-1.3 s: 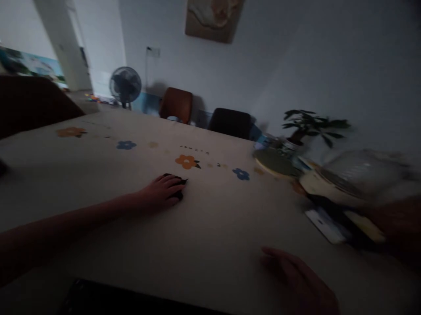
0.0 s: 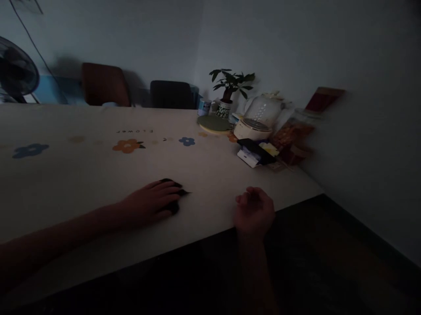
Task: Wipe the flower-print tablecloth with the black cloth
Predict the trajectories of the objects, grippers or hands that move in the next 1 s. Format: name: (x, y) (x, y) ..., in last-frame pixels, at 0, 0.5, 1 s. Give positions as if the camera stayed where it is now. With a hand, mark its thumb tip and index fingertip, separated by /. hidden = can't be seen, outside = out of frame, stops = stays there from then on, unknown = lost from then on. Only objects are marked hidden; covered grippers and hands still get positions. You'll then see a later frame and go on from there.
black cloth: (170, 195) (171, 203) (171, 211)
right hand: (259, 192)/(255, 190) (258, 189)/(255, 188) (277, 173)/(274, 173)

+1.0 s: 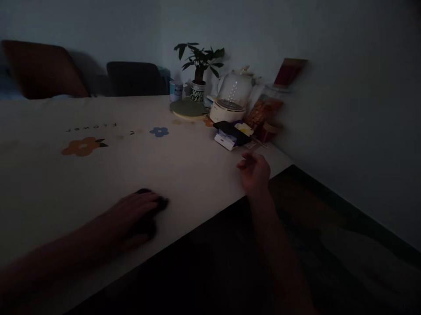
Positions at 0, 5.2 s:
black cloth: (146, 213) outside
left hand: (137, 233)/(152, 207) outside
right hand: (252, 153)/(249, 152) outside

